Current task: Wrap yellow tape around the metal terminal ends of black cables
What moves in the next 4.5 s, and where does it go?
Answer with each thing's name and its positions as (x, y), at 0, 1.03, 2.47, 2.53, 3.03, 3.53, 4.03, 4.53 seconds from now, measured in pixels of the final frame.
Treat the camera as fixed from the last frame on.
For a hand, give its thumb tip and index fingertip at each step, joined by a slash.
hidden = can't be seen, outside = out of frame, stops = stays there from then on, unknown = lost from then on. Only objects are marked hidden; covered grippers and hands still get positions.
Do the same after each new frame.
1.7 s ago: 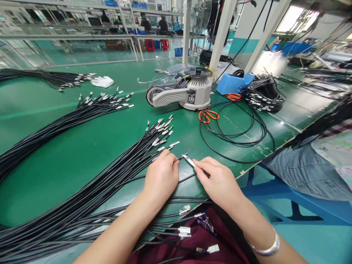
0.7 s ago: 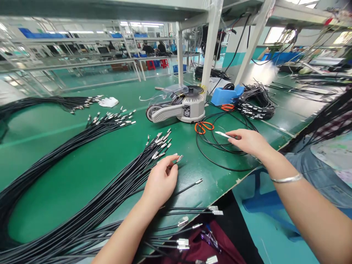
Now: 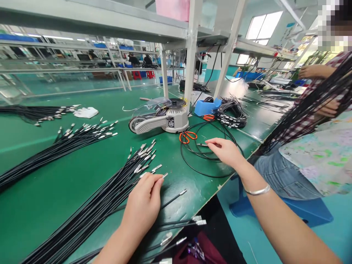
black cable with metal terminal: (163, 177) (156, 178) (157, 179) (156, 179) (157, 178) (157, 178) (156, 180) (156, 181)
left hand: (161, 180)/(164, 182) (156, 185)/(160, 177) (151, 188)/(161, 182) (151, 188)/(161, 182) (152, 187)/(161, 180) (154, 185)/(159, 177) (155, 182)/(157, 188) (157, 181)/(156, 191)
right hand: (209, 147)/(204, 146) (180, 105)/(180, 107) (160, 180)/(159, 185) stops

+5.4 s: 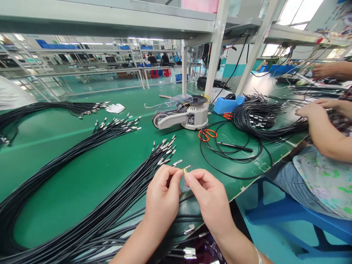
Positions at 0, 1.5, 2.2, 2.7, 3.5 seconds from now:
black cable with metal terminal: (183, 172) (191, 182) (205, 201) (194, 195) (204, 194)
piece of yellow tape: (184, 171) (192, 180) (208, 201) (201, 190) (207, 193)
left hand: (181, 173)/(182, 179) (191, 182)/(188, 193) (205, 201)/(206, 212) (191, 197)/(193, 206) (208, 197)/(207, 206)
right hand: (187, 175)/(186, 183) (198, 180)/(193, 175) (210, 201)/(211, 205) (205, 188)/(206, 191) (209, 194)/(210, 199)

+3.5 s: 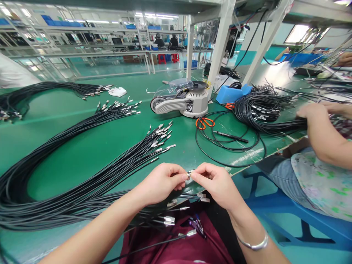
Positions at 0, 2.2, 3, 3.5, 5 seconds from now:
black cable with metal terminal: (188, 175) (144, 159) (144, 161) (141, 160) (141, 162)
piece of yellow tape: hidden (201, 91) (144, 162) stops
left hand: (189, 177)/(188, 186) (142, 162)/(148, 161) (141, 166)/(143, 165) (137, 168)/(144, 169) (140, 164)/(142, 170)
right hand: (191, 175)/(193, 180) (205, 83)/(204, 86) (143, 165)/(144, 167) stops

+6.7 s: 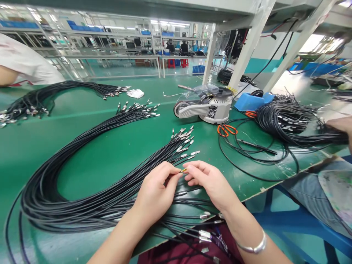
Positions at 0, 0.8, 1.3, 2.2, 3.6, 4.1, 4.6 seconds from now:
black cable with metal terminal: (181, 172) (180, 175) (185, 177) (191, 178) (194, 160) (192, 158) (191, 157)
piece of yellow tape: (184, 170) (186, 172) (188, 175) (192, 177) hidden hidden hidden
left hand: (178, 175)/(182, 178) (183, 179)/(181, 178) (189, 178)/(187, 185) (193, 179)/(191, 187) (193, 160)/(194, 164) unknown
right hand: (187, 167)/(184, 169) (189, 169)/(191, 174) (192, 172)/(193, 177) (196, 176)/(195, 181) (207, 161)/(203, 158) (210, 136)/(210, 140) (236, 87)/(233, 90)

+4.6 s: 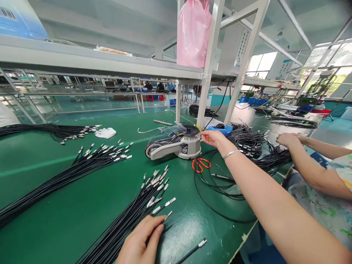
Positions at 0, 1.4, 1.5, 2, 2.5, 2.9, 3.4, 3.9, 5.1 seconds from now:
black cable with metal terminal: (166, 217) (165, 222) (165, 222) (166, 219) (163, 219) (163, 223) (162, 225) (161, 237) (184, 251)
piece of yellow tape: (200, 131) (169, 224) (168, 224) (168, 223) (166, 219) (166, 219) (164, 221) (163, 233) hidden
left hand: (162, 225)/(167, 221) (160, 231)/(165, 234) (159, 233)/(167, 232) (158, 234)/(169, 225) (161, 228)/(164, 222) (161, 227)/(163, 236) (163, 224)/(163, 240) (163, 242)/outside (183, 252)/outside
right hand: (202, 128)/(201, 130) (170, 229)/(168, 230) (170, 229)/(168, 230) (169, 229)/(168, 231) (169, 226)/(168, 228) (169, 225)/(168, 231) (167, 226)/(167, 232) (166, 237)/(169, 237) (186, 248)/(187, 261)

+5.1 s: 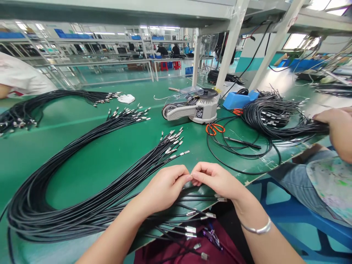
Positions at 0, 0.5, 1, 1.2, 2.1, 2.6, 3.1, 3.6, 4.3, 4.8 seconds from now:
black cable with metal terminal: (191, 176) (192, 180) (185, 182) (190, 182) (193, 185) (196, 184) (197, 185) (202, 193) (189, 158) (188, 160)
piece of yellow tape: hidden (193, 180) (192, 179) (193, 180) (195, 184) (199, 182) (198, 185) hidden hidden hidden
left hand: (190, 176)/(190, 186) (194, 174)/(192, 189) (180, 187)/(181, 191) (189, 184)/(188, 190) (195, 187)/(192, 193) (197, 185)/(195, 193) (195, 186)/(197, 193) (196, 187)/(197, 196) (186, 160)/(188, 160) (194, 159)/(192, 161)
right hand: (193, 174)/(193, 182) (195, 176)/(194, 180) (195, 176)/(196, 181) (196, 178)/(198, 182) (197, 179)/(200, 184) (203, 182)/(203, 185) (200, 183)/(200, 187) (204, 198)/(206, 205) (194, 151)/(193, 153) (210, 108)/(208, 114)

